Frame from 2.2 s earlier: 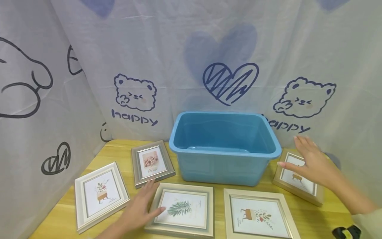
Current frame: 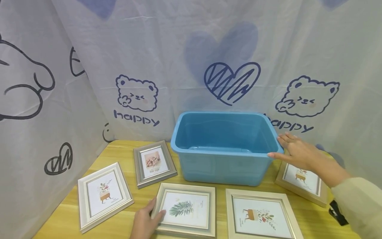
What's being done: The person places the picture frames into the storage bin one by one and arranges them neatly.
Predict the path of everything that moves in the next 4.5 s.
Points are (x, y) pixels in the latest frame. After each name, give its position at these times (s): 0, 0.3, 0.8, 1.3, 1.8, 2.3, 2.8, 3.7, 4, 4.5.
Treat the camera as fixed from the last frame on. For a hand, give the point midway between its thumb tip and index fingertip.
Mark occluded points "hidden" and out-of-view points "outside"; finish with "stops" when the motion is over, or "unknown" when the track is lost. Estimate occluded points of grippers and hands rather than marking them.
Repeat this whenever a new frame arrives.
gold picture frame with green leaf print: (183, 209) (183, 209) (183, 209) (183, 206) (182, 205) (182, 205) (183, 205) (183, 201) (182, 199) (177, 196)
left hand: (160, 199) (160, 199) (159, 198) (159, 193) (157, 197) (157, 200) (157, 198) (156, 200) (154, 197) (151, 191)

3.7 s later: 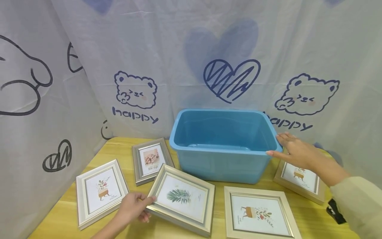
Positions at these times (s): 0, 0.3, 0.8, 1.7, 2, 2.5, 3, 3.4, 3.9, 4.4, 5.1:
gold picture frame with green leaf print: (181, 199) (180, 197) (175, 194) (169, 188) (166, 187) (158, 183) (156, 180) (150, 170) (146, 162) (149, 142) (153, 126)
left hand: (155, 197) (153, 195) (149, 189) (148, 181) (148, 180) (148, 179) (143, 172) (137, 165) (133, 156) (136, 140) (141, 126)

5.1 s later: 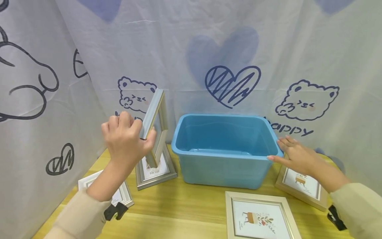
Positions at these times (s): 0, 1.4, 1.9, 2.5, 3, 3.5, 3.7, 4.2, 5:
gold picture frame with green leaf print: (156, 129) (171, 105) (183, 99) (192, 113) (195, 125) (193, 128) (191, 130) (188, 132) (185, 133)
left hand: (143, 128) (162, 108) (173, 108) (185, 120) (188, 130) (186, 133) (185, 134) (184, 135) (181, 134)

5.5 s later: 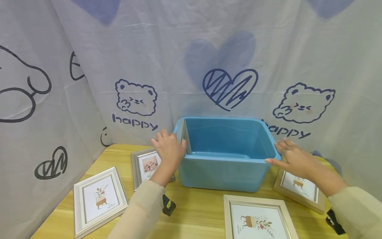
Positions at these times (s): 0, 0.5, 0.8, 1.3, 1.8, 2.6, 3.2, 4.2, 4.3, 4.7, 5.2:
left hand: (178, 140) (177, 139) (174, 130) (155, 131) (140, 139) (120, 156) (105, 168) (89, 183) (89, 183) (86, 184) (83, 192)

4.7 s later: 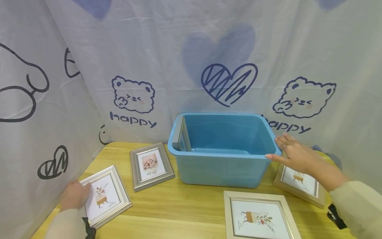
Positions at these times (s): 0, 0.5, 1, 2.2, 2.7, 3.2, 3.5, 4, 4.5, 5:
white picture frame with floral deer print: (102, 199) (107, 201) (107, 202) (105, 201) (106, 199) (106, 196) (106, 194) (108, 193) (111, 192) (118, 186)
left hand: (86, 183) (83, 190) (81, 190) (82, 193) (83, 188) (83, 182) (82, 178) (84, 173) (91, 166) (96, 168)

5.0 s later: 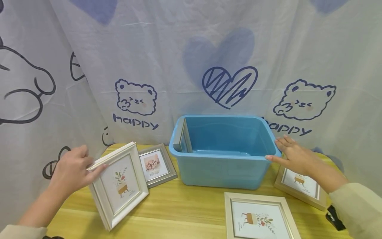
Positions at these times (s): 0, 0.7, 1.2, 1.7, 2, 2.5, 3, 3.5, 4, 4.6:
white picture frame with floral deer print: (121, 185) (127, 176) (127, 162) (133, 156) (137, 152) (142, 147) (147, 136) (150, 132) (149, 124) (158, 113)
left hand: (100, 168) (106, 162) (107, 154) (116, 148) (119, 145) (126, 142) (129, 131) (134, 124) (134, 116) (142, 105)

